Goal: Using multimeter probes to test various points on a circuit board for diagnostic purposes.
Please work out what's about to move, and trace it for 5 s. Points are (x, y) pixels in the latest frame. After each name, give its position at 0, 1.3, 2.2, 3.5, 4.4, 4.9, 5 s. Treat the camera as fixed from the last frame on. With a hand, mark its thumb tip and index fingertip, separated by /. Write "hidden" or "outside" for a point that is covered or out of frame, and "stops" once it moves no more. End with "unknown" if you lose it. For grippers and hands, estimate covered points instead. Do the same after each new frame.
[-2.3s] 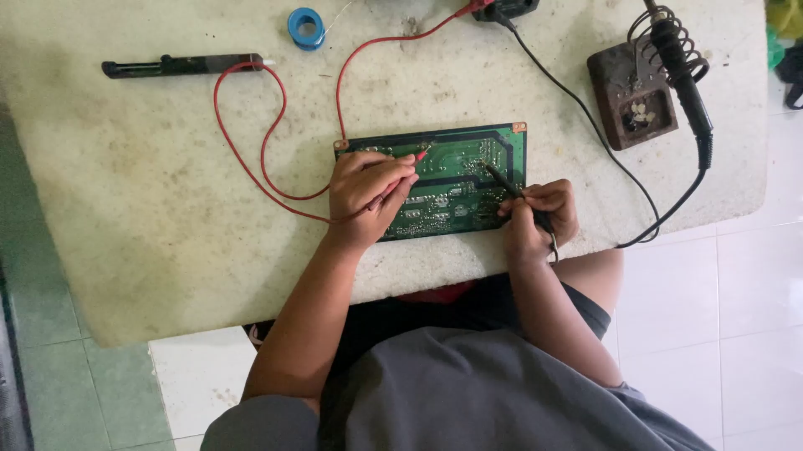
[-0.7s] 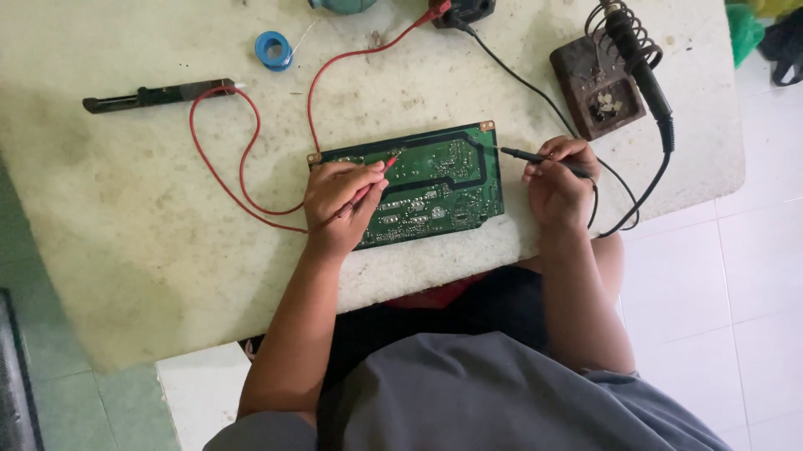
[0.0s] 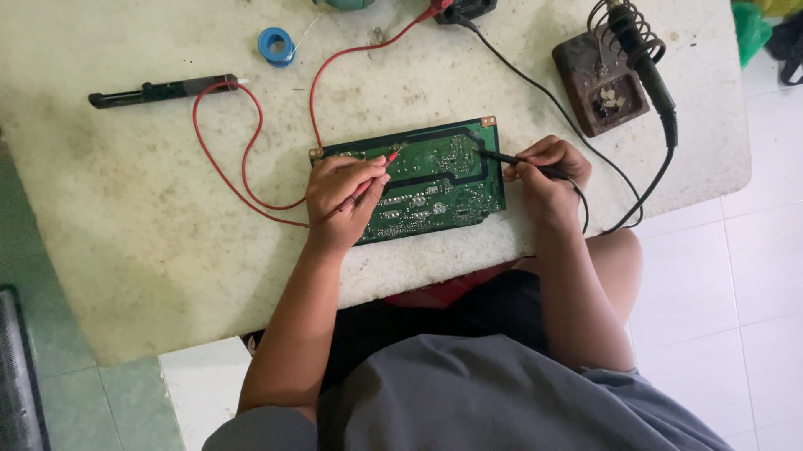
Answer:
red multimeter probe: (366, 184) (366, 185) (365, 185) (363, 184) (399, 218) (414, 212) (416, 209)
left hand: (386, 173)/(386, 171) (386, 173)/(385, 170) (385, 174)/(384, 173) (383, 173)/(383, 171) (422, 206)/(425, 205) (437, 203)/(437, 199) (441, 202)/(441, 199)

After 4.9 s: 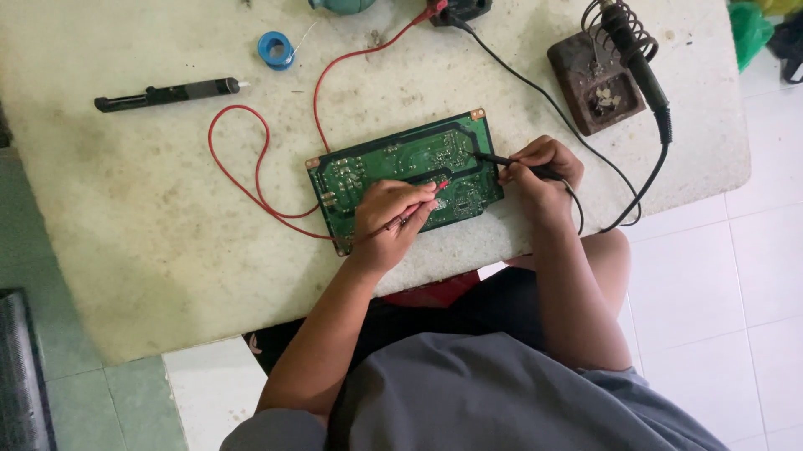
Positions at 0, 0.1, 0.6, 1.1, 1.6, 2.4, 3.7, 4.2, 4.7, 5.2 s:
black multimeter probe: (517, 165) (517, 165) (519, 165) (522, 170) (501, 186) (502, 186) (502, 185) (520, 188) (510, 180) (510, 180)
left hand: (434, 200)/(434, 196) (438, 200)/(437, 196) (440, 198)/(439, 193) (438, 198)/(438, 192) (437, 196)/(438, 192) (437, 197)/(438, 193) (437, 199)/(438, 193) (434, 199)/(435, 193) (433, 198)/(433, 192) (421, 190)/(419, 183)
right hand: (508, 164)/(524, 168) (508, 164)/(524, 167) (508, 163)/(524, 166) (513, 169)/(527, 172) (493, 182)/(507, 189) (492, 182)/(506, 189) (494, 183)/(507, 189) (518, 179)/(532, 192) (505, 177)/(518, 186) (507, 176)/(519, 185)

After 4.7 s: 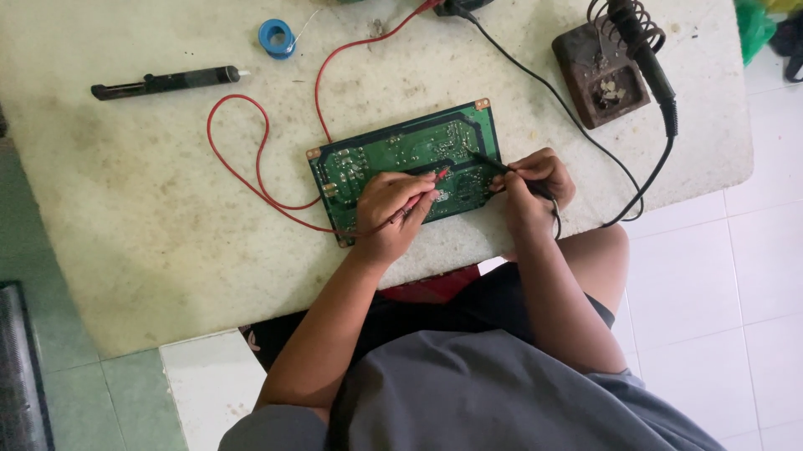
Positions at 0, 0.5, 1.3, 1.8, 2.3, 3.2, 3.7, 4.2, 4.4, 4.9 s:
red multimeter probe: (413, 200) (401, 197) (401, 197) (402, 198) (402, 197) (403, 196) (404, 183) (411, 173) (407, 175) (398, 175)
left hand: (436, 191)/(437, 185) (424, 182)/(422, 175) (425, 183)/(422, 177) (426, 181)/(423, 176) (425, 181)/(423, 177) (425, 182)/(423, 177) (429, 171)/(427, 163) (435, 160)/(433, 154) (431, 161)/(428, 154) (418, 158)/(415, 153)

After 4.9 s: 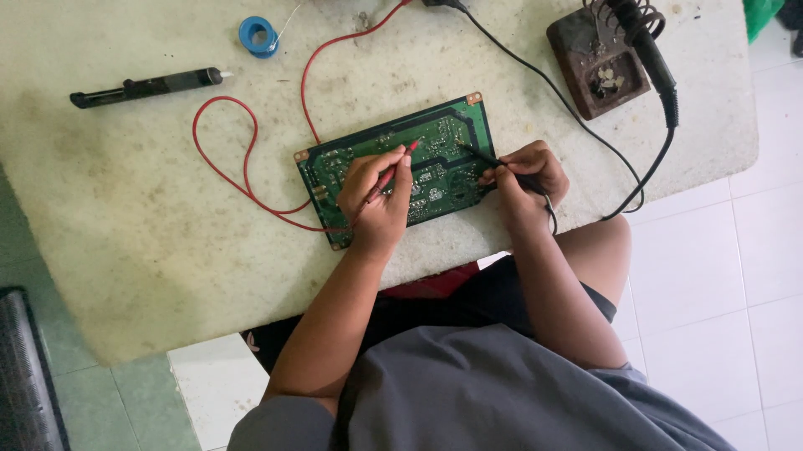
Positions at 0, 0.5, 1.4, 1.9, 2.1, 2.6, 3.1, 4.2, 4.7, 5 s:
red multimeter probe: (386, 177) (388, 177) (407, 188) (422, 197) (422, 196) (422, 195) (423, 194) (423, 193) (416, 193) (416, 194)
black multimeter probe: (506, 169) (506, 169) (506, 169) (506, 169) (506, 170) (511, 173) (516, 186) (517, 185) (547, 160) (540, 176)
left hand: (407, 158)/(403, 153) (409, 158)/(404, 153) (432, 174)/(429, 171) (443, 185)/(445, 186) (442, 184)/(446, 185) (443, 182)/(445, 183) stops
right hand: (499, 164)/(512, 171) (497, 163)/(512, 172) (501, 162)/(514, 171) (499, 163)/(513, 170) (499, 163)/(513, 172) (503, 167)/(518, 177) (506, 181)/(523, 192) (508, 180)/(525, 189) (548, 171)/(548, 162) (529, 179)/(543, 178)

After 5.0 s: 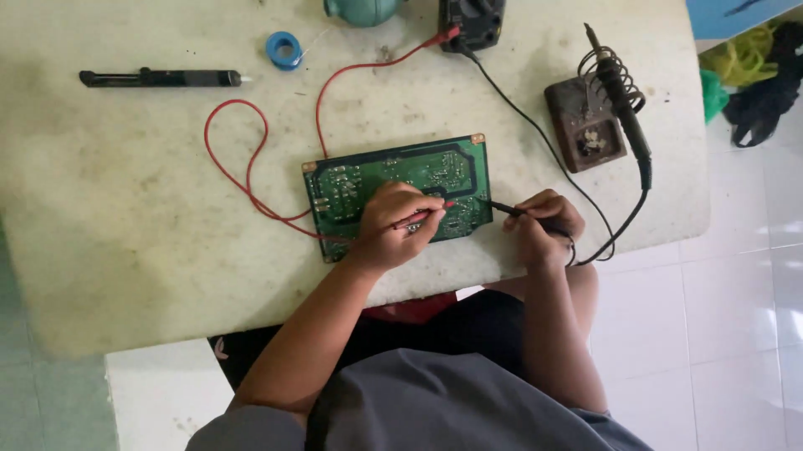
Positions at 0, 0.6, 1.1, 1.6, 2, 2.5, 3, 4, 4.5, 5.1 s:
red multimeter probe: (418, 217) (418, 218) (417, 219) (417, 219) (417, 219) (418, 218) (418, 218) (387, 217) (280, 210) (309, 205)
black multimeter probe: (527, 217) (523, 217) (523, 218) (523, 219) (523, 218) (523, 220) (526, 225) (514, 234) stops
left hand: (441, 207)/(442, 207) (438, 207)/(442, 210) (436, 210)/(439, 214) (436, 210)/(439, 214) (436, 209)/(439, 213) (437, 209)/(440, 212) (439, 209)/(440, 212) (408, 203)/(409, 202) (298, 198)/(293, 194) (331, 201)/(324, 195)
right hand: (517, 218)/(530, 218) (509, 215)/(522, 221) (511, 215)/(525, 221) (510, 216)/(523, 220) (510, 216)/(523, 220) (511, 216)/(523, 220) (512, 220)/(525, 224) (501, 231)/(514, 236) stops

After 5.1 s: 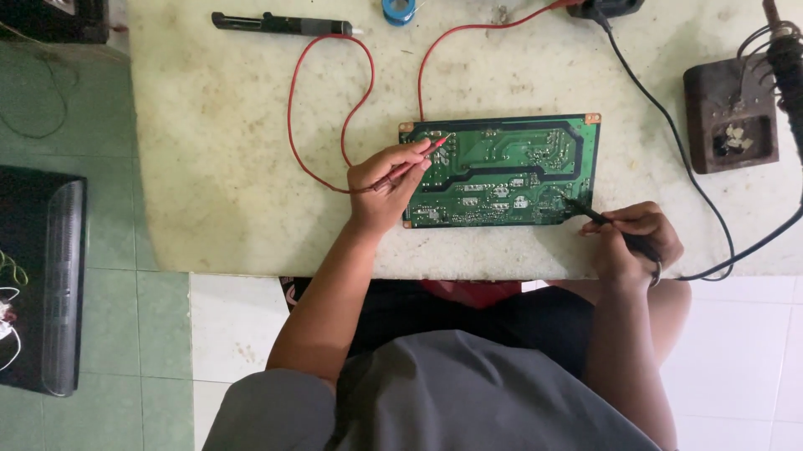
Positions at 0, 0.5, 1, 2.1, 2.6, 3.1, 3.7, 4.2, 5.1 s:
red multimeter probe: (405, 167) (409, 167) (410, 171) (410, 171) (410, 167) (375, 196) (378, 195) stops
black multimeter probe: (614, 229) (611, 230) (610, 230) (613, 229) (513, 177) (502, 188) stops
left hand: (427, 166)/(421, 158) (431, 166)/(427, 162) (433, 164)/(428, 162) (433, 165)/(428, 162) (433, 157)/(428, 159) (400, 186)/(391, 187) (404, 187)/(395, 190) stops
right hand: (604, 223)/(617, 239) (605, 226)/(619, 245) (601, 224)/(619, 241) (602, 224)/(622, 241) (498, 176)/(515, 175) (484, 192)/(501, 196) (482, 191)/(496, 194) stops

